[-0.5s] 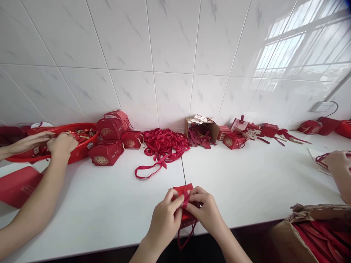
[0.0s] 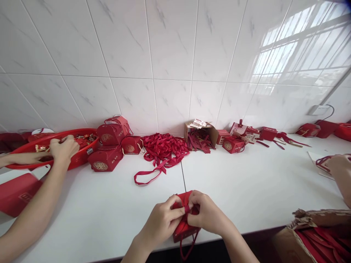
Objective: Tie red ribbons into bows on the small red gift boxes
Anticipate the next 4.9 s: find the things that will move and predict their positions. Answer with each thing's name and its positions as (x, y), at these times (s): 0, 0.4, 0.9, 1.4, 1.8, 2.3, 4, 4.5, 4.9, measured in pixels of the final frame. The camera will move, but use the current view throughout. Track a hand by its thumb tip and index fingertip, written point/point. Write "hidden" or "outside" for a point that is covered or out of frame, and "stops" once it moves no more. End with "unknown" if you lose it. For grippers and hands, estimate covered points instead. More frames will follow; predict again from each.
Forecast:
red gift box with red cord handle: (185, 217) (186, 216) (185, 215) (184, 214) (211, 184) (286, 145) stops
red satin ribbon: (186, 207) (185, 206) (184, 204) (183, 205) (210, 177) (289, 140) stops
red gift box with gold rope handle: (132, 145) (132, 145) (132, 145) (132, 145) (132, 145) (132, 145) (133, 143) (135, 145) (140, 169)
red satin ribbon: (148, 176) (148, 176) (148, 176) (148, 176) (148, 176) (165, 180) hidden hidden hidden
left hand: (181, 212)/(191, 214) (172, 207)/(179, 209) (170, 201)/(169, 213) (165, 201)/(165, 210) (147, 190)/(147, 179) (168, 194)/(170, 197) (138, 151)/(135, 146) (143, 142)/(139, 139) (131, 168)/(127, 163)
right hand: (192, 217)/(195, 216) (198, 209)/(198, 212) (202, 202)/(202, 204) (195, 217)/(195, 197) (208, 193)/(220, 173) (189, 199)/(184, 198) unknown

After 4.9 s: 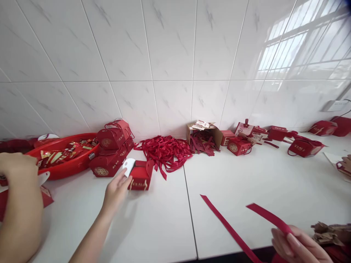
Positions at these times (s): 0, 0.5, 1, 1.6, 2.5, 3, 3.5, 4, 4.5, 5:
red gift box with gold rope handle: (140, 175) (171, 224) (174, 223) (175, 223) (173, 223) (171, 228) (168, 225) (168, 237) (167, 242) (166, 242)
red satin ribbon: hidden (198, 230) (199, 235) (199, 239) (192, 240) (191, 260) (199, 240) (165, 210) (162, 215) (164, 220)
left hand: (131, 174)/(128, 169) (156, 216)/(156, 203) (160, 217)/(167, 207) (165, 219)/(174, 213) (165, 218)/(173, 215) (164, 206)/(171, 205) (157, 207)/(154, 197) (160, 211)/(158, 202) (154, 204)/(158, 216) (156, 204)/(152, 217)

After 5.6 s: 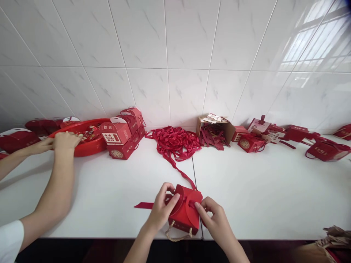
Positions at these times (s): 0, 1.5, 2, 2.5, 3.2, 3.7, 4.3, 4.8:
red gift box with gold rope handle: (185, 210) (193, 207) stops
red satin ribbon: (189, 204) (194, 198) (191, 197) (196, 198) (198, 196) (194, 163) (186, 174) (192, 175)
left hand: (176, 191)/(173, 193) (156, 200)/(160, 191) (147, 171)/(149, 167) (173, 153)/(175, 151) (174, 155)/(180, 156) (193, 165)/(188, 167) (184, 160)/(186, 161) (163, 168)/(164, 159)
right hand: (197, 202)/(203, 214) (225, 199)/(220, 200) (238, 179)/(234, 179) (217, 157)/(212, 162) (227, 154)/(219, 155) (199, 167)/(193, 163) (204, 176)/(190, 173) (229, 180)/(224, 180)

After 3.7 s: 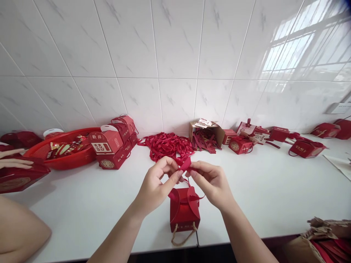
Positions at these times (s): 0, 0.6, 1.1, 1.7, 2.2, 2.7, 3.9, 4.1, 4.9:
red satin ribbon: (184, 168) (177, 180) (184, 181) (185, 201) (183, 202) (186, 203) (185, 201) (188, 203) (187, 209)
left hand: (183, 170)/(179, 172) (175, 166)/(177, 166) (154, 175)/(155, 166) (157, 201)/(155, 198) (175, 199)/(171, 197) (167, 211)/(166, 218) (178, 203)/(188, 192) (176, 208)/(189, 195) (180, 209)/(188, 218)
right hand: (188, 171)/(182, 169) (194, 180)/(180, 179) (219, 182)/(214, 183) (220, 195)/(215, 193) (192, 200)/(197, 200) (204, 200)/(203, 209) (189, 202)/(187, 207) (187, 208)/(184, 210) (192, 216)/(195, 216)

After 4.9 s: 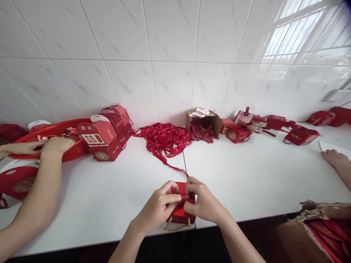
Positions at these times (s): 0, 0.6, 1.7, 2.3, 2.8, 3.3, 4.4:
red gift box with gold rope handle: (182, 205) (178, 199) (176, 204) (236, 155) (253, 141) stops
red satin ribbon: (184, 197) (182, 190) (177, 197) (237, 148) (257, 135) stops
red satin ribbon: (175, 167) (175, 167) (175, 167) (175, 167) (175, 167) (186, 169) (200, 182)
left hand: (177, 197)/(185, 206) (167, 191)/(169, 195) (160, 198)/(160, 204) (181, 207)/(184, 195) (194, 207)/(199, 191) (186, 184)/(187, 176) (117, 181)/(119, 183)
right hand: (189, 204)/(192, 203) (194, 190)/(194, 192) (192, 208)/(194, 185) (234, 172)/(265, 167) (206, 204)/(202, 189) (194, 212)/(189, 208) (238, 183)/(235, 179)

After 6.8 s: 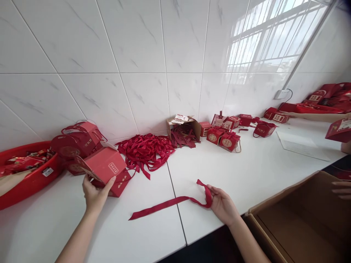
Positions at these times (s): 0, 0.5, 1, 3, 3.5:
red satin ribbon: (182, 199) (183, 199) (186, 200) (201, 158) (217, 166)
red gift box with white printed label: hidden (136, 176) (159, 189) (150, 206) hidden
red gift box with gold emblem: hidden (146, 199) (163, 218) (139, 170) (139, 170)
right hand: (212, 187)/(209, 186) (214, 187)/(211, 186) (208, 199)/(204, 192) (217, 137)/(216, 137) (223, 168)/(224, 158)

